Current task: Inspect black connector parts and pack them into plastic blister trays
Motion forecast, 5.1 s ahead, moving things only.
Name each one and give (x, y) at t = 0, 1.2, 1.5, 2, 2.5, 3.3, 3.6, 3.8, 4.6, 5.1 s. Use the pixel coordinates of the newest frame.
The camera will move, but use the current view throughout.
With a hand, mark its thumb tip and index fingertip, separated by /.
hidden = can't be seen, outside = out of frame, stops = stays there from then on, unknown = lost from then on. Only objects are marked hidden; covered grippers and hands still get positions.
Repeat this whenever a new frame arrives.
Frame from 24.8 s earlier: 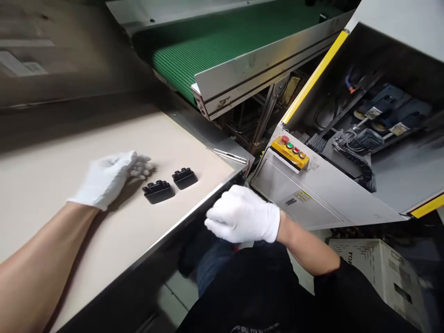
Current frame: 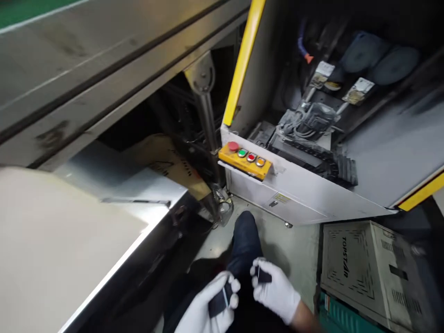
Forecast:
black connector part: (220, 301) (341, 53) (341, 51) (331, 65) (325, 69) hidden hidden hidden hidden hidden
black connector part: (264, 275) (367, 74) (368, 75) (357, 84) (360, 85) hidden hidden hidden hidden hidden
air blow gun with thin nozzle: hidden hidden hidden hidden hidden hidden (181, 227) (182, 241) (187, 317) (175, 332)
left hand: (237, 263)/(235, 266) (342, 65)/(333, 66) (345, 61)/(334, 64) (336, 52)/(336, 62) (229, 222)/(238, 230) unknown
right hand: (261, 257)/(260, 258) (354, 63)/(358, 73) (355, 62)/(358, 73) (371, 61)/(358, 70) (246, 168)/(243, 155) (199, 226)/(207, 199) (165, 229)/(178, 219) unknown

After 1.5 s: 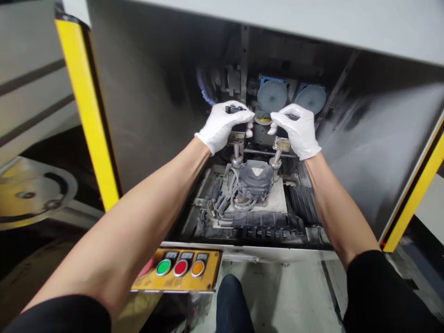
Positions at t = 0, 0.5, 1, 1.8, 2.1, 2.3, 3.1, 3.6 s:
black connector part: (236, 112) (236, 124) (230, 132) hidden hidden hidden hidden hidden
black connector part: (289, 119) (285, 125) (282, 141) hidden hidden hidden hidden hidden
left hand: (255, 112)/(246, 115) (243, 99)/(249, 110) outside unknown
right hand: (268, 110)/(278, 119) (287, 101)/(277, 114) (172, 296)/(162, 272) outside outside unknown

